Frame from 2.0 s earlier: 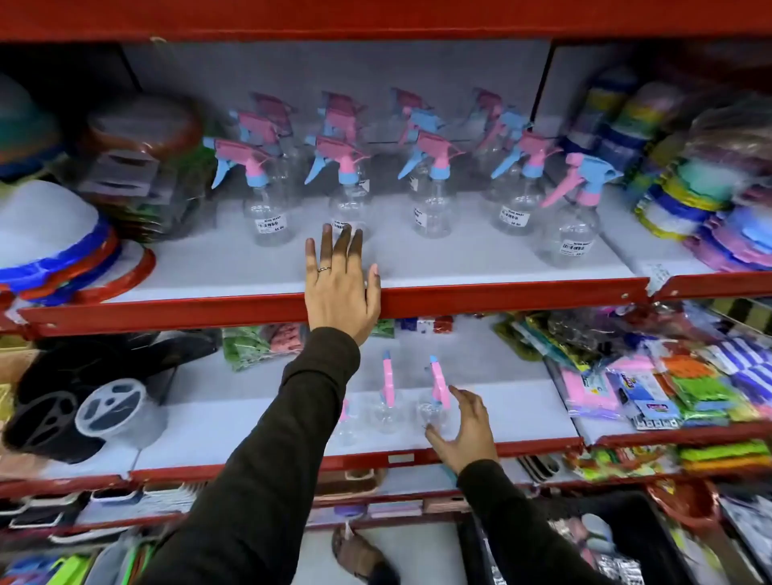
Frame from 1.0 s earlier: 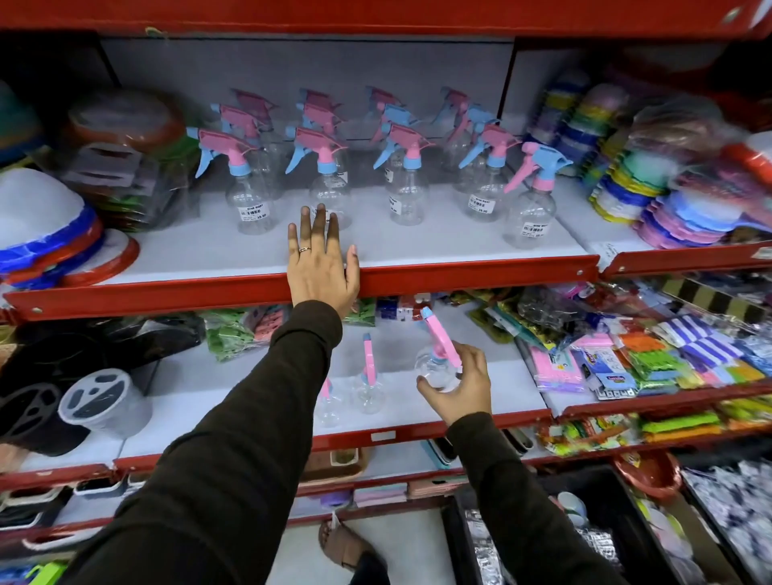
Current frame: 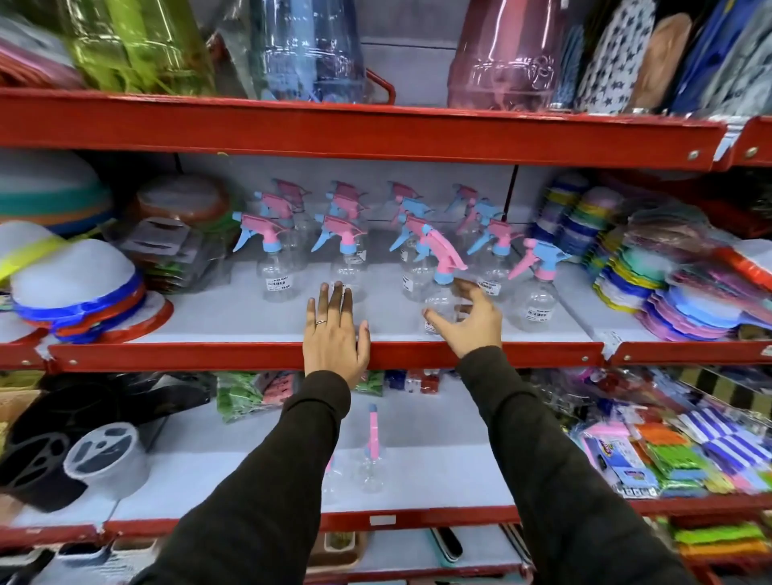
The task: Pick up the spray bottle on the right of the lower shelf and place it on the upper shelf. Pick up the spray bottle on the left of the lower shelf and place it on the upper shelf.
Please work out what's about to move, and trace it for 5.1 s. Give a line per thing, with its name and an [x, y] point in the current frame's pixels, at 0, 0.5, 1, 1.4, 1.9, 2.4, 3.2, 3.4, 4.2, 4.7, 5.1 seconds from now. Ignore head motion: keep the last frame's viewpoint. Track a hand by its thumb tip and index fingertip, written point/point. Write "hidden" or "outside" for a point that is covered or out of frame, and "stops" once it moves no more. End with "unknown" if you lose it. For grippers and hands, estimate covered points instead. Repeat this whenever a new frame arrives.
clear spray bottle with pink head: [373, 457] [373, 457] [373, 457] [373, 457] [373, 457] [373, 457] [373, 447] [373, 449] [375, 385] [345, 282] [343, 286]
left hand: [362, 322]/[342, 294] [360, 322]/[343, 293] [360, 323]/[342, 296] [360, 323]/[343, 296] [361, 323]/[343, 294] [315, 321]/[303, 292] [273, 323]/[257, 293] [274, 324]/[258, 293] stops
right hand: [426, 310]/[452, 287] [414, 312]/[449, 286] [422, 311]/[451, 280] [419, 311]/[445, 284] [417, 312]/[448, 282] [404, 364]/[418, 350] [345, 473]/[372, 452] [351, 469]/[376, 448] [348, 410]/[385, 387] [325, 304]/[363, 280] [326, 308]/[360, 288]

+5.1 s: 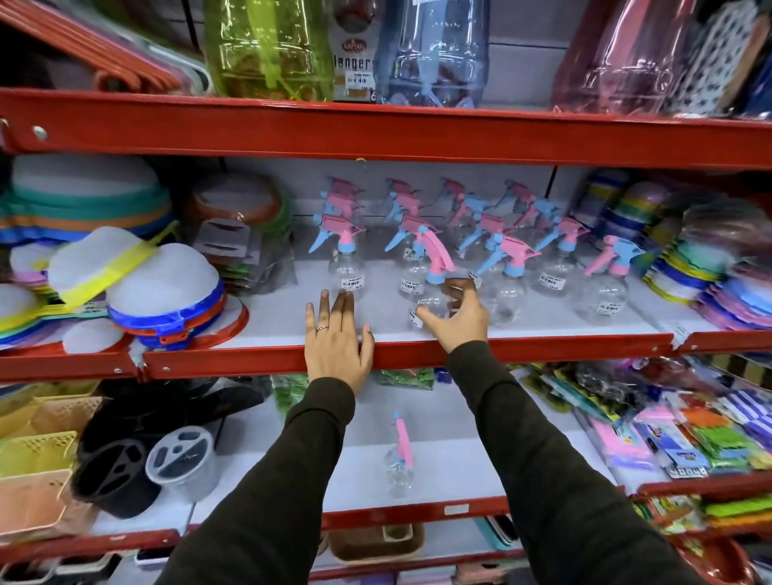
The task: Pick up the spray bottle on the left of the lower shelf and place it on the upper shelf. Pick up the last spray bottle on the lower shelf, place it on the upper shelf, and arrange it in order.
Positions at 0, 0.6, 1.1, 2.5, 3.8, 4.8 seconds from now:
clear spray bottle with pink head: [401, 460] [401, 460] [401, 460] [401, 460] [398, 356] [355, 289]
left hand: [364, 327]/[343, 300] [365, 327]/[344, 299] [365, 327]/[344, 300] [320, 325]/[309, 304] stops
right hand: [416, 308]/[444, 287] [417, 310]/[446, 287] [414, 310]/[446, 285] [404, 472]/[422, 438] [370, 394]/[400, 358] [342, 316]/[366, 282]

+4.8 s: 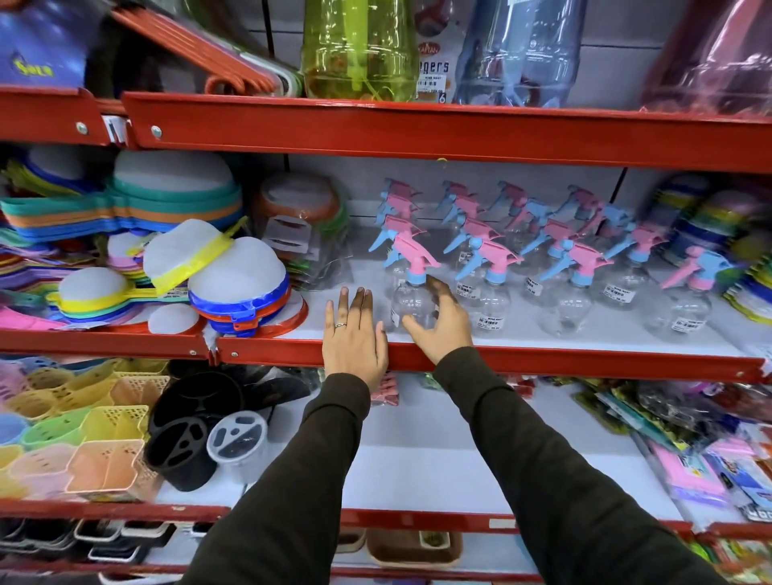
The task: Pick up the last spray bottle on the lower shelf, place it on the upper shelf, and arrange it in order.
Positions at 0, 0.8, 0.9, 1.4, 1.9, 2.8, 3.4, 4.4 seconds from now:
left hand: [378, 324]/[365, 298] [383, 323]/[367, 301] [384, 317]/[366, 300] [386, 304]/[389, 308] [403, 316]/[406, 312] [481, 300]/[477, 307] [510, 320]/[508, 311] [577, 312]/[552, 303]
right hand: [401, 315]/[425, 283] [398, 316]/[428, 282] [407, 312]/[432, 284] [412, 319]/[429, 295] [468, 328]/[460, 304] [508, 320]/[509, 297] [582, 330]/[575, 309] [591, 323]/[589, 296]

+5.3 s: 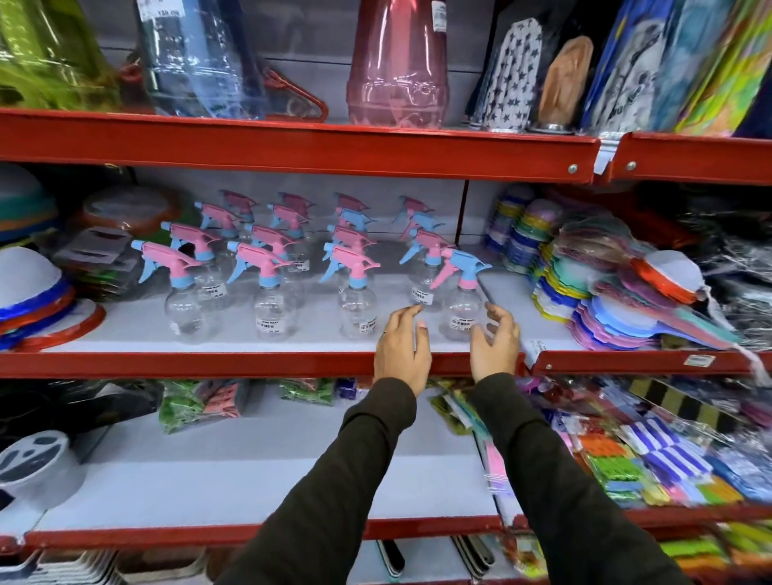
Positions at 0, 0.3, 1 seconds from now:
clear spray bottle with blue head: [464, 297] [461, 298] [447, 298]
left hand: [420, 323]/[423, 307] [451, 320]/[438, 304] [434, 317]/[428, 316]
right hand: [478, 329]/[485, 310] [479, 320]/[483, 302] [470, 328]/[466, 306]

